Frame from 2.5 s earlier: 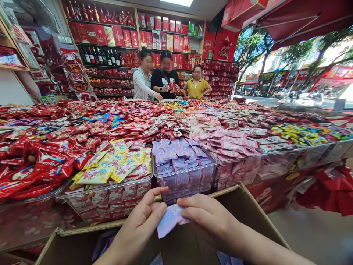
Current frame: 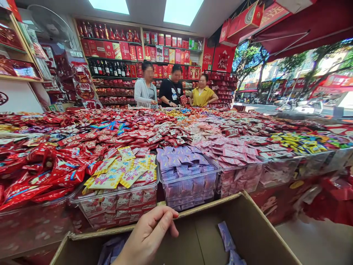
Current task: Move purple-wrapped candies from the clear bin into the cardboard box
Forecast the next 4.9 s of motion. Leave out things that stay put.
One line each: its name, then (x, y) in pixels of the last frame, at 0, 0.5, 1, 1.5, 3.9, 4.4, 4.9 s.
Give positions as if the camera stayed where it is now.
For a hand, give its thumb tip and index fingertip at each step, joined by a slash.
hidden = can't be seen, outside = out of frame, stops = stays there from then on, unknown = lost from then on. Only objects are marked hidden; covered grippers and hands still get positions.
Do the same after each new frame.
left hand: (173, 213)/(179, 223) (180, 217)/(184, 201) (178, 214)/(176, 194) (171, 208)/(165, 187) outside unknown

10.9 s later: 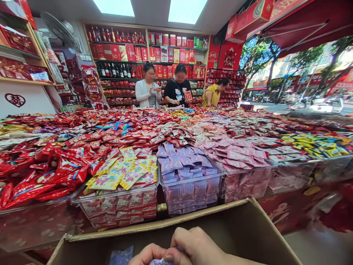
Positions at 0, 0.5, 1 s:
purple-wrapped candy: (161, 261) (170, 250) (167, 251)
right hand: (167, 256)/(173, 256) (175, 228)/(177, 238) (171, 255)/(169, 240)

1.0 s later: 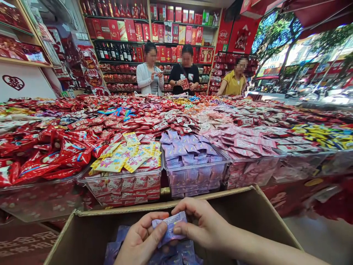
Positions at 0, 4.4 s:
purple-wrapped candy: (170, 227) (181, 240)
left hand: (168, 223)/(168, 217) (174, 228)/(176, 246)
right hand: (174, 231)/(172, 219) (172, 230)/(176, 228)

